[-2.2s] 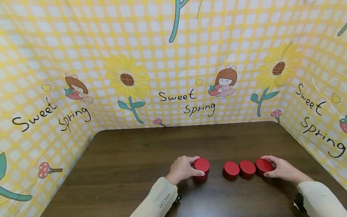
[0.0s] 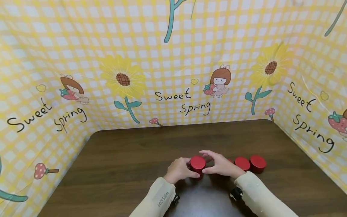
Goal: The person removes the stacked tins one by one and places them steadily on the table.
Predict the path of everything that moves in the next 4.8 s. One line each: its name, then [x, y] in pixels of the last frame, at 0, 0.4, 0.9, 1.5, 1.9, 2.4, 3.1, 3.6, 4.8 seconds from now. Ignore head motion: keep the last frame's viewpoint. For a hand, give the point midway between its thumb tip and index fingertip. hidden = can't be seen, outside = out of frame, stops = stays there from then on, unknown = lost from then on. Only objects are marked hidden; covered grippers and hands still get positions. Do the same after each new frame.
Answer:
round red tin: [197, 165] [198, 164] [197, 164] [197, 164] [203, 161] [208, 160] [219, 160] [230, 160] [251, 160]
right hand: [195, 160] [190, 161] [190, 162] [190, 161] [195, 159] [200, 159] [210, 158] [221, 157] [242, 157]

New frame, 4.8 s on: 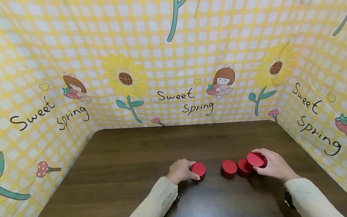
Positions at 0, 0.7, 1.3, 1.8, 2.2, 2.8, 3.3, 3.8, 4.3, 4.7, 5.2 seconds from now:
round red tin: [255, 162] [275, 161] [281, 160] [283, 158] [284, 159] [282, 161] [280, 161] [278, 162] stops
right hand: [245, 159] [265, 159] [272, 159] [274, 155] [274, 156] [273, 157] [271, 159] [269, 159] stops

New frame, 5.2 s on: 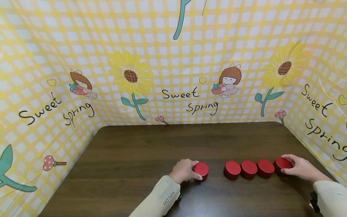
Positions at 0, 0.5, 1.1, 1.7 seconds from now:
round red tin: [201, 171] [203, 167] [208, 164] [213, 165]
left hand: [195, 169] [198, 167] [202, 163] [207, 164]

